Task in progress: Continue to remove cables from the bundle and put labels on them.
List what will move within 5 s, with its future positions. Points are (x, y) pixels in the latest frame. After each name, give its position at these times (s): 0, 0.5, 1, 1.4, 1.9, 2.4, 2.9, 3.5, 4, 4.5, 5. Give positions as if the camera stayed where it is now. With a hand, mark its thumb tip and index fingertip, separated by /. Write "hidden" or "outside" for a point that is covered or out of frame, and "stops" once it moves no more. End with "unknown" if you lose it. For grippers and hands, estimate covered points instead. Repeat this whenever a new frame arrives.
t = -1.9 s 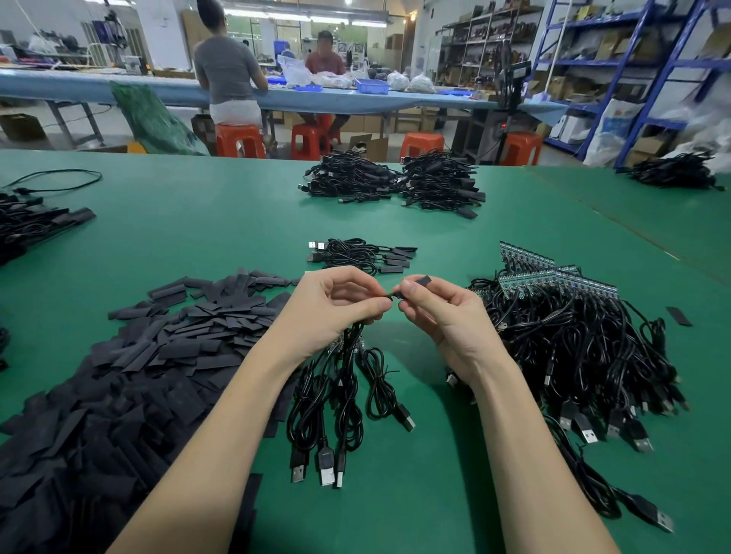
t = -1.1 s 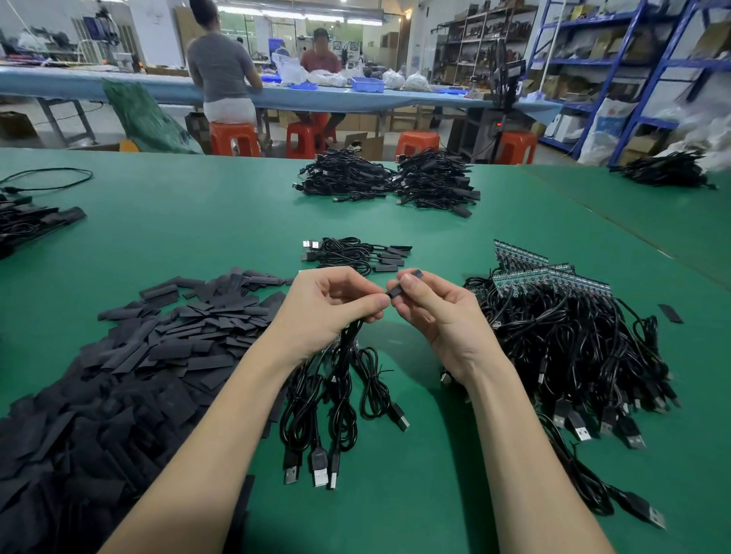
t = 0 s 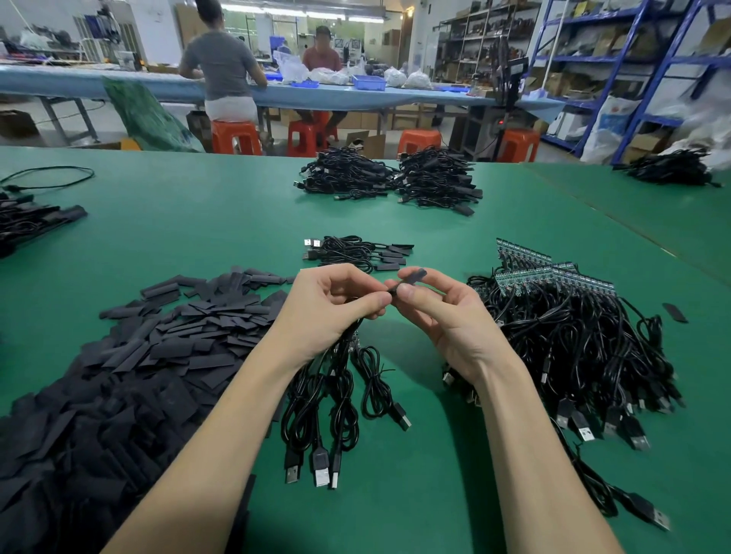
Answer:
coiled black USB cable: (343, 339) (343, 340) (346, 339) (350, 339) (348, 338) (354, 335) (365, 317) (367, 251) (358, 247) (347, 250) (347, 250)
coiled black USB cable: (373, 384) (373, 384) (373, 384) (373, 384) (373, 384) (373, 384) (373, 384) (373, 384) (373, 384) (380, 371) (400, 372)
coiled black USB cable: (343, 411) (343, 411) (343, 411) (343, 411) (343, 411) (343, 411) (343, 411) (343, 411) (343, 411) (343, 411) (373, 414)
coiled black USB cable: (307, 406) (307, 406) (307, 406) (307, 406) (307, 406) (307, 406) (307, 406) (307, 406) (307, 406) (307, 406) (316, 422)
flat black label sleeve: (409, 281) (408, 280) (406, 275) (407, 271) (407, 273) (409, 270) (428, 266) (398, 255) (387, 257) stops
left hand: (389, 300)/(387, 292) (388, 299)/(388, 293) (387, 299)/(383, 289) (392, 293)/(388, 286) (391, 295)/(389, 289) (396, 301)/(390, 291) (380, 320)/(374, 300) (348, 258)/(355, 256) (344, 255)/(350, 242) (356, 298)/(352, 301) (363, 312)/(361, 298)
right hand: (402, 290)/(400, 276) (400, 291)/(402, 275) (409, 274)/(402, 264) (410, 268)/(411, 247) (408, 272)/(412, 252) (407, 269)/(418, 250) (428, 263)/(439, 249) (411, 282)/(413, 274) (385, 301)/(381, 308) (363, 328)/(368, 317) (356, 323)/(359, 320)

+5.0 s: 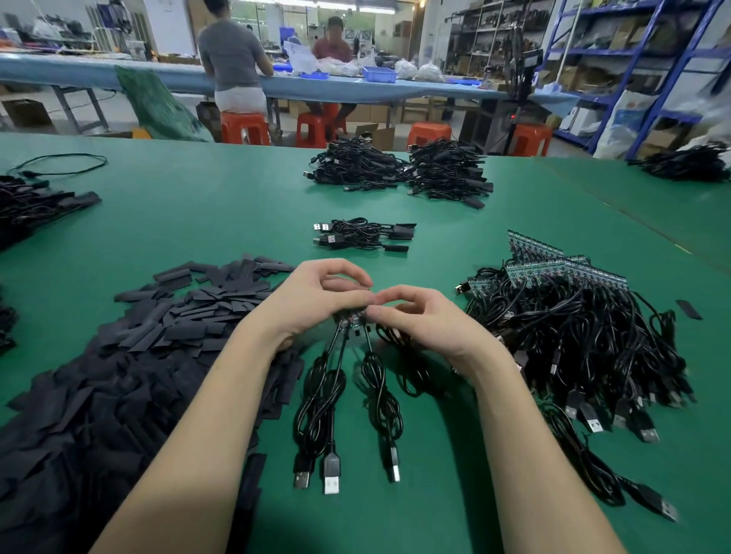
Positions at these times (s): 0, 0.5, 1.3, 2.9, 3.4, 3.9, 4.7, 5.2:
coiled black USB cable: (409, 360) (416, 353) (404, 328) (396, 328) (388, 326) (379, 324) (364, 321) (359, 326)
coiled black USB cable: (382, 400) (388, 379) (369, 372) (361, 385) stops
coiled black USB cable: (326, 406) (340, 385) (338, 379) (331, 386) stops
coiled black USB cable: (311, 408) (328, 387) (324, 382) (318, 390) stops
flat black label sleeve: hidden hidden hidden hidden hidden (330, 231) (437, 258) (433, 258)
left hand: (373, 300)/(371, 286) (376, 288)/(374, 277) (371, 277)/(380, 273) (409, 295)/(406, 299) unknown
right hand: (366, 310)/(369, 309) (382, 285)/(377, 285) (387, 271)/(381, 285) (397, 221)/(402, 222) (271, 281)/(275, 272) (330, 224)/(330, 221) (436, 255)/(435, 246) (429, 259)/(430, 249)

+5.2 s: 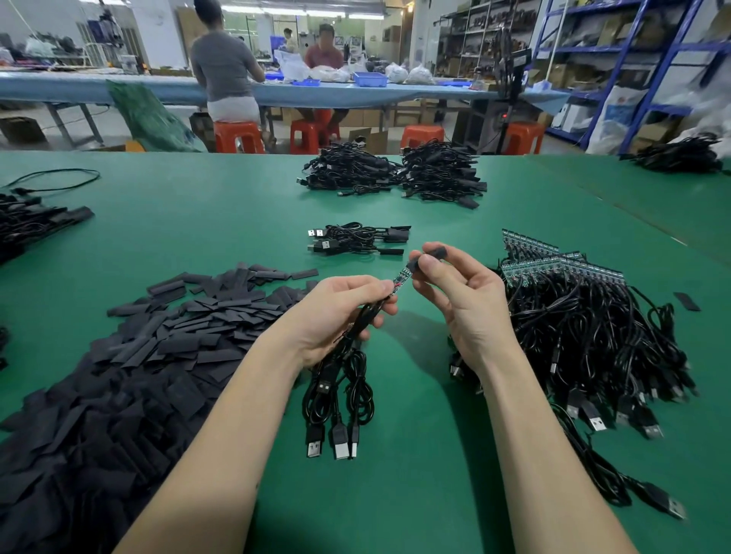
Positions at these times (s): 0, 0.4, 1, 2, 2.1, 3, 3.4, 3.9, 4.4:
coiled black USB cable: (354, 331) (347, 330) (354, 319) (360, 304) (358, 303) (363, 315) (367, 317) stops
flat black label sleeve: (427, 259) (424, 283) (410, 276) (423, 265) (425, 266) (409, 262) (411, 262) (415, 264) (424, 262)
left hand: (393, 285)/(396, 300) (388, 304)/(387, 319) (390, 286)/(392, 305) (395, 284)/(390, 275) (393, 283)/(388, 278) (394, 285)/(387, 276) (397, 283)/(390, 276) (394, 288)/(391, 279) (399, 292)/(393, 277)
right hand: (423, 261)/(423, 250) (424, 289)/(414, 276) (405, 284)/(399, 271) (421, 264)/(416, 262) (421, 264)/(416, 263) (404, 260)/(412, 242) (405, 261)/(414, 242) (408, 262)/(417, 245) (416, 261)/(427, 243)

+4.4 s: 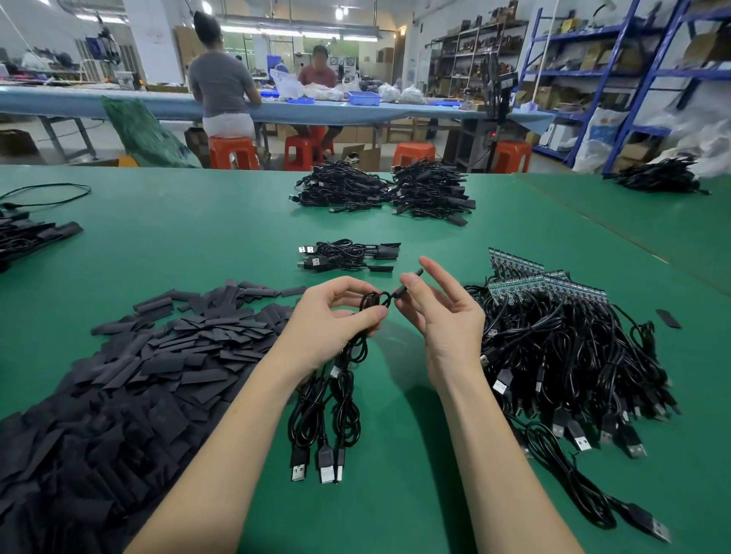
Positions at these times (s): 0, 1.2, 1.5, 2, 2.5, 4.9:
coiled black USB cable: (358, 335) (351, 259) (351, 259) (342, 269) stops
coiled black USB cable: (345, 411) (345, 411) (345, 411) (345, 411) (363, 398) (373, 381)
coiled black USB cable: (314, 409) (314, 409) (314, 409) (314, 409) (324, 402) (329, 420)
coiled black USB cable: (300, 416) (300, 416) (300, 416) (300, 416) (308, 408) (314, 425)
flat black label sleeve: (409, 282) (390, 264) (383, 264) stops
left hand: (386, 311)/(380, 296) (365, 274)/(352, 264) (368, 274)/(357, 265) (343, 315)/(337, 313) (361, 304)/(360, 297) (361, 318)/(365, 307)
right hand: (403, 280)/(414, 263) (400, 289)/(398, 284) (399, 292)/(396, 288) (356, 332)/(354, 331) (362, 307)/(364, 305) (317, 283)/(318, 281)

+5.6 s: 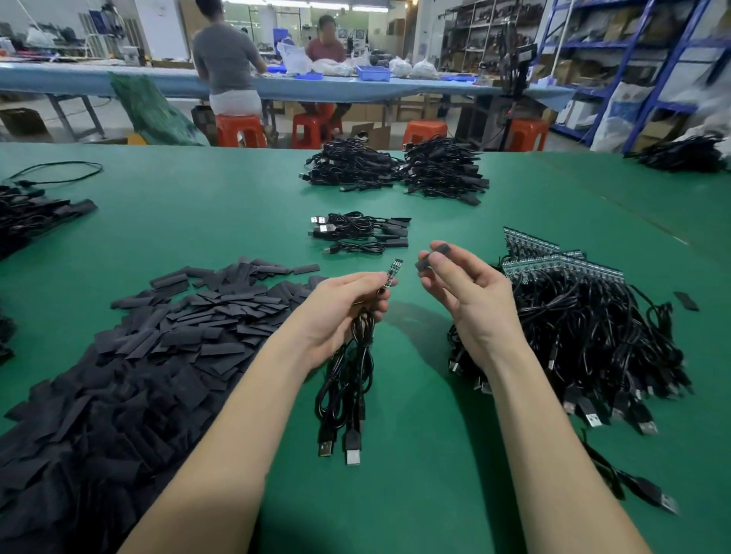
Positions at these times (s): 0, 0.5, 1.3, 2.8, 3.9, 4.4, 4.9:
coiled black USB cable: (361, 348) (364, 352) (357, 359) (374, 341) (383, 333) (383, 331) (389, 299)
flat black label sleeve: (433, 257) (431, 256) (425, 274) (441, 263) (423, 263) (423, 261) (448, 255)
left hand: (385, 278)/(397, 284) (395, 285)/(407, 294) (395, 298)/(403, 305) (415, 294)/(414, 288) (410, 287)/(404, 278) (411, 280)/(404, 273) (406, 291)/(406, 276)
right hand: (431, 260)/(430, 251) (425, 260)/(429, 251) (427, 280)/(420, 268) (438, 266)/(431, 261) (420, 261)/(423, 243) (421, 258)/(424, 246) (459, 245)/(460, 242)

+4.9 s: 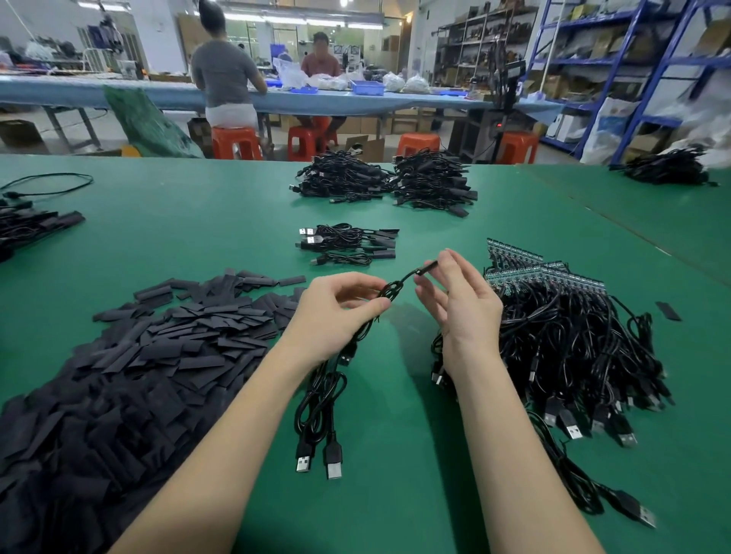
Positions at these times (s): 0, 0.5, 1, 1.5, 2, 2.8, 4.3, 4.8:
coiled black USB cable: (371, 311) (357, 240) (353, 239) (342, 239) (342, 239) (342, 239) hidden hidden
coiled black USB cable: (324, 402) (324, 402) (324, 402) (321, 400) (361, 363) (371, 386) (384, 386) hidden
coiled black USB cable: (308, 408) (308, 408) (308, 408) (306, 406) (340, 357) (352, 383) (363, 401) (363, 401)
flat black label sleeve: (428, 267) (387, 241) (380, 241) (380, 241) (380, 241) (380, 241) hidden hidden
left hand: (389, 303)/(388, 288) (358, 241)/(361, 233) (359, 263)/(354, 256) (338, 275)/(339, 281) (354, 280)/(353, 283) (381, 301)/(380, 299) (397, 309)/(396, 300) unknown
right hand: (441, 257)/(442, 254) (381, 294)/(381, 296) (373, 304)/(370, 313) (322, 346)/(339, 350) (367, 302)/(390, 292) (379, 285)/(394, 302) (369, 257)/(370, 252) (301, 297)/(298, 285)

